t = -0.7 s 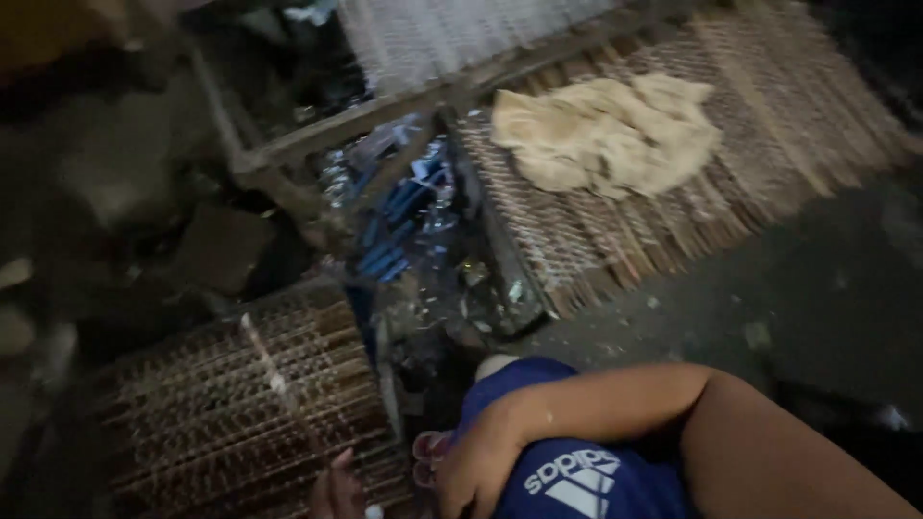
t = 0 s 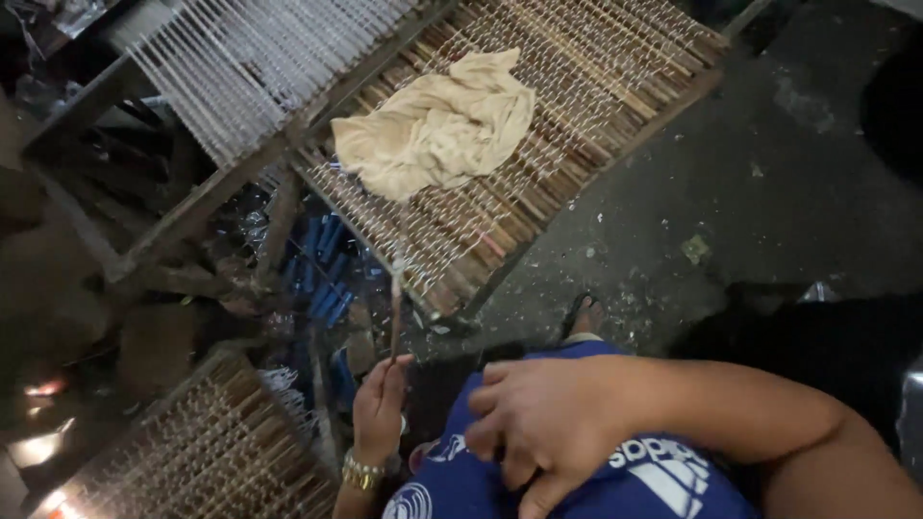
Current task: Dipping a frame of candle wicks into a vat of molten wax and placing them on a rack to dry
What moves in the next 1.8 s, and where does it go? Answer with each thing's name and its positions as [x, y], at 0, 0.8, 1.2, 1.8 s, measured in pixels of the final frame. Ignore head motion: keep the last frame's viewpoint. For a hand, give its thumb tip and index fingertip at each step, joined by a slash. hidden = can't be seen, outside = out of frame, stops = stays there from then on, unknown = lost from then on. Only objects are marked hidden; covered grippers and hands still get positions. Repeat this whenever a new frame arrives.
thin wax-coated wooden stick: [397, 310] [535, 114] [556, 35] [599, 12]
left hand: [396, 367]/[412, 356] [536, 169]/[543, 174] [556, 80]/[560, 90] [627, 52]/[625, 64]
right hand: outside/[542, 479] [667, 81]/[659, 89] [713, 46]/[706, 39] [715, 31]/[709, 28]

